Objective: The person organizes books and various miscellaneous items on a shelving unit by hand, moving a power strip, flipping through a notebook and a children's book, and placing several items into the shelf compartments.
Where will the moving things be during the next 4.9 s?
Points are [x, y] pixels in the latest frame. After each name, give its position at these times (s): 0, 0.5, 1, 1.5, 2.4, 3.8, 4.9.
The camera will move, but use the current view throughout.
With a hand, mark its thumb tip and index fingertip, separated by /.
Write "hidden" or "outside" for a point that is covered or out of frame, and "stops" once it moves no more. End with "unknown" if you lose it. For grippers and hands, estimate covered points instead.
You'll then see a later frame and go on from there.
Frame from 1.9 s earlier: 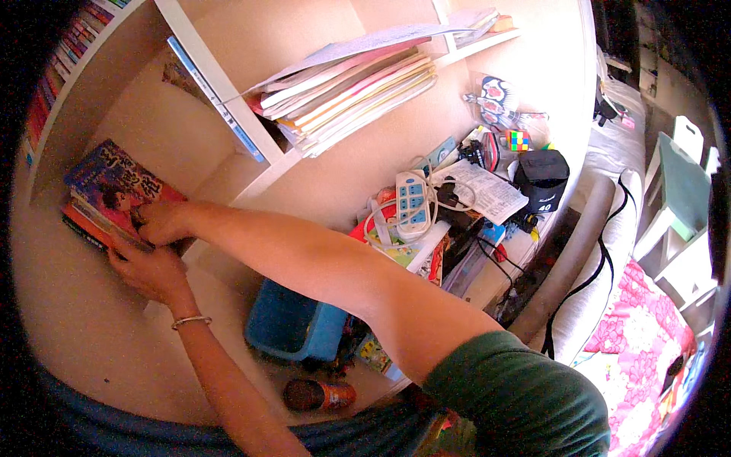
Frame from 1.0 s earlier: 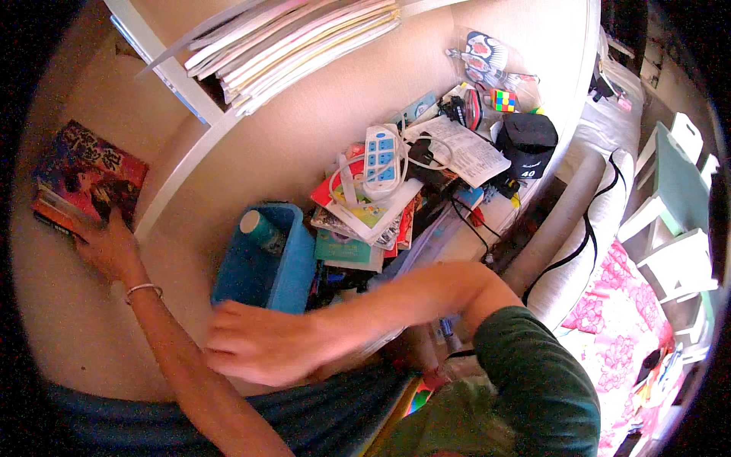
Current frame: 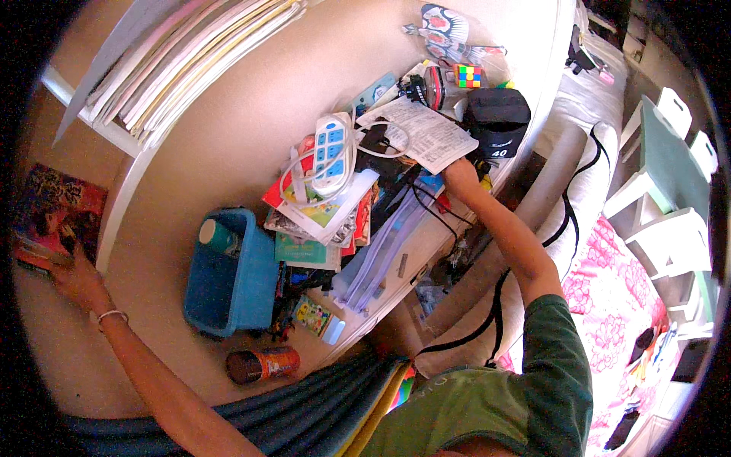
black book with white Chinese title: hidden hidden hidden hidden [404, 143] [448, 186] [458, 207]
white notebook with handwriting: [420, 133] [419, 133] [416, 122] [416, 122] [412, 120] [419, 139] [419, 139]
right hand: [447, 172]/[440, 159] [441, 171]/[431, 156] [445, 134]/[450, 139] [428, 152]/[428, 133] [430, 151]/[429, 145] [448, 239]/[450, 212] [487, 245]/[481, 223]

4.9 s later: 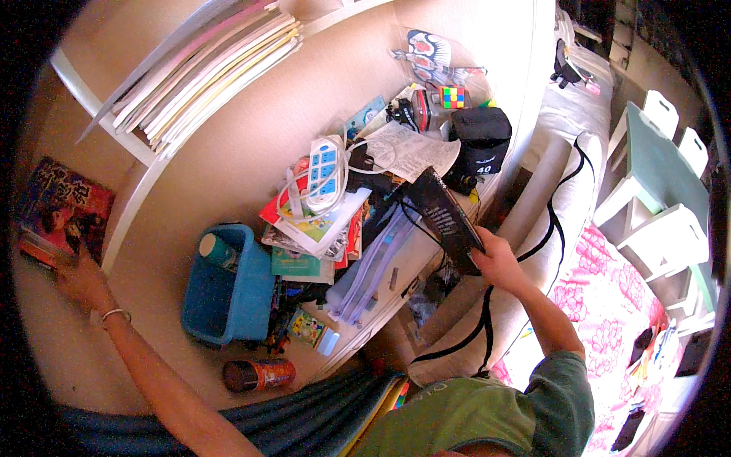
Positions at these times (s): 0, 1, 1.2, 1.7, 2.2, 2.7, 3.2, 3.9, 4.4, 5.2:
black book with white Chinese title: [445, 219] [366, 272] [247, 305] [58, 169] [62, 189] [63, 196] [63, 197] [67, 209] stops
right hand: [474, 254]/[468, 234] [453, 279]/[415, 249] [363, 307]/[321, 272] [74, 186]/[70, 179] [79, 206]/[77, 188] [74, 229]/[83, 203] [75, 232]/[81, 210] [377, 250]/[371, 237] [442, 174]/[438, 179] [429, 166]/[422, 161]

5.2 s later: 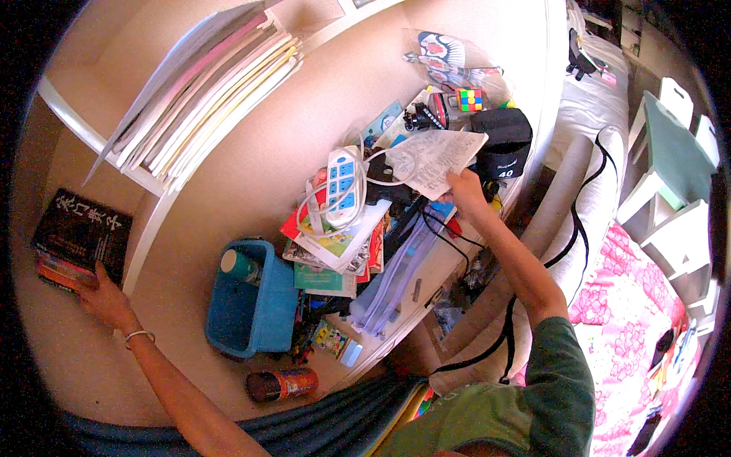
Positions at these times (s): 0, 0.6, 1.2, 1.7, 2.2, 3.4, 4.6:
white notebook with handwriting: [435, 161] [482, 208] [605, 226] [608, 287] [572, 331] hidden hidden
left hand: [97, 260]/[77, 277] [97, 259]/[78, 276] [100, 259]/[80, 276] [96, 261]/[83, 280] [88, 272]/[82, 289] [369, 234]/[337, 203] [344, 217]/[323, 192]
right hand: [447, 174]/[440, 170] [508, 239]/[500, 227] [605, 272]/[606, 258] [596, 309]/[596, 307] [576, 336]/[573, 336] [400, 232]/[399, 224] [420, 188]/[426, 177]

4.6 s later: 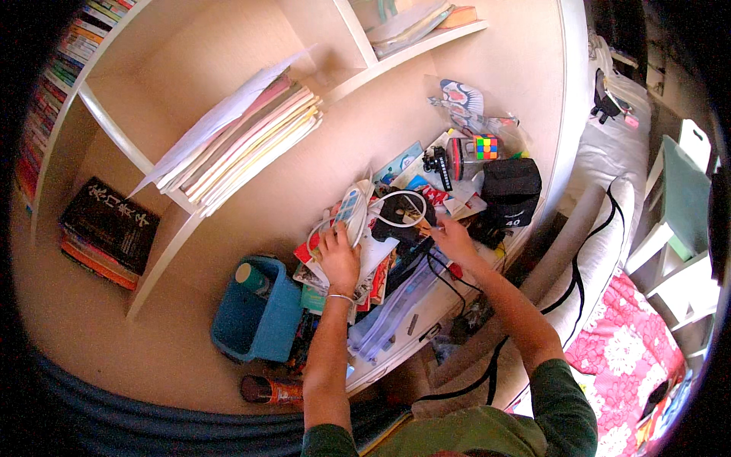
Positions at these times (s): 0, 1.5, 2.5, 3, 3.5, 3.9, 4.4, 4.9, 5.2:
white and blue power strip with cord: [349, 214] [362, 225] [380, 226] [376, 210] [402, 209] [433, 271] [465, 314] [468, 327] [491, 331]
long flat white nail file: [326, 242] [326, 242] [326, 242] [326, 242] [326, 242] [326, 242] [333, 240] [330, 231] [337, 219]
left hand: [356, 248]/[339, 223] [370, 260]/[369, 239] [355, 288]/[330, 278] [337, 272]/[337, 265] [351, 268]/[341, 259] [363, 278]/[348, 263] [359, 272]/[351, 259] [345, 255]/[341, 251] [344, 255]/[337, 245]
right hand: [429, 230]/[437, 220] [391, 220]/[379, 224] [395, 227]/[383, 221] [393, 211]/[379, 206] [422, 217]/[406, 209] [464, 285]/[442, 268] [494, 331]/[475, 310] [498, 343]/[484, 320] [516, 349]/[501, 326]

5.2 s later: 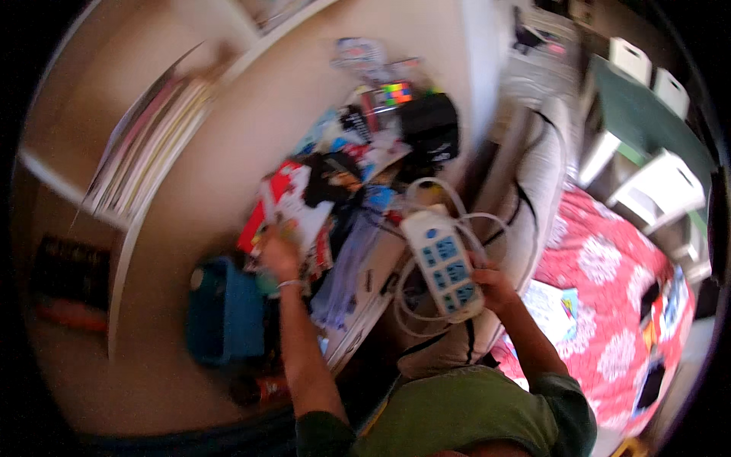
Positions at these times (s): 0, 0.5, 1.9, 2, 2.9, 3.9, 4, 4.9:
white and blue power strip with cord: [443, 265] [458, 271] [562, 287] [558, 293] [545, 307] [529, 323] stops
long flat white nail file: [268, 203] [276, 225] [491, 252] [508, 263] [548, 274] [571, 286] [571, 283] [569, 300]
left hand: [284, 235]/[275, 228] [281, 237]/[278, 230] [458, 281]/[464, 283] [472, 287]/[477, 290] [519, 294]/[521, 294] [537, 290]/[539, 284] [539, 289]/[542, 281] [514, 293]/[516, 290]
right hand: [474, 276]/[452, 258] [486, 282]/[467, 262] [570, 303]/[569, 290] [567, 308]/[566, 296] [550, 319]/[549, 311] [504, 331]/[502, 334] [518, 316]/[510, 313] [566, 299]/[563, 297]

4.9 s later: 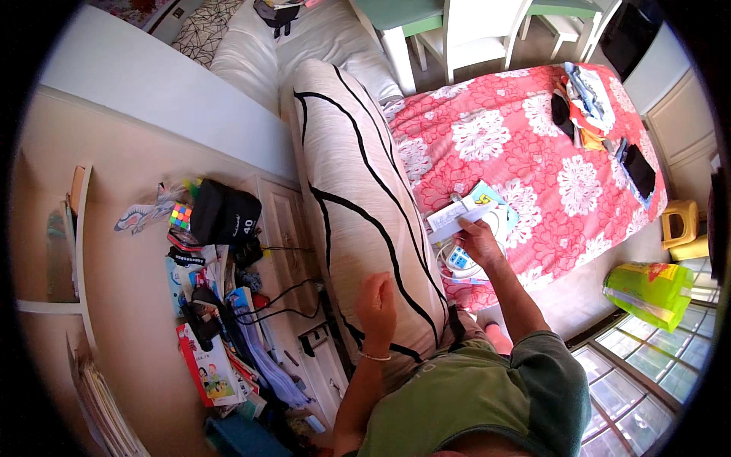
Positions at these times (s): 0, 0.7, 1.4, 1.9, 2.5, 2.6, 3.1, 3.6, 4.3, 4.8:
long flat white nail file: [461, 223] [517, 229] hidden hidden hidden hidden hidden hidden hidden hidden
black toy pistol: [201, 326] [201, 326] [201, 326] [201, 326] [198, 316] [196, 312] [208, 282] [210, 273] [192, 297] [192, 297]
stack of books with red and white children's textbook on top: [210, 363] [210, 363] [210, 363] [210, 363] [214, 361] [214, 361] [215, 358] [215, 360] [213, 360] [215, 341]
left hand: [387, 283]/[387, 278] [353, 314]/[351, 306] [270, 387]/[264, 387] [254, 398]/[250, 400] [245, 393]/[245, 399] [245, 394]/[245, 400] [242, 394]/[246, 398] [233, 392]/[239, 391] [222, 393]/[220, 395] [246, 371]/[236, 377]
right hand: [462, 220]/[458, 221] [529, 224]/[529, 230] [358, 236]/[355, 234] [239, 339]/[218, 327] [225, 312]/[205, 301] [223, 307]/[204, 296] [229, 273]/[212, 266] [230, 261]/[214, 256] [229, 345]/[230, 336] [222, 338]/[230, 321]

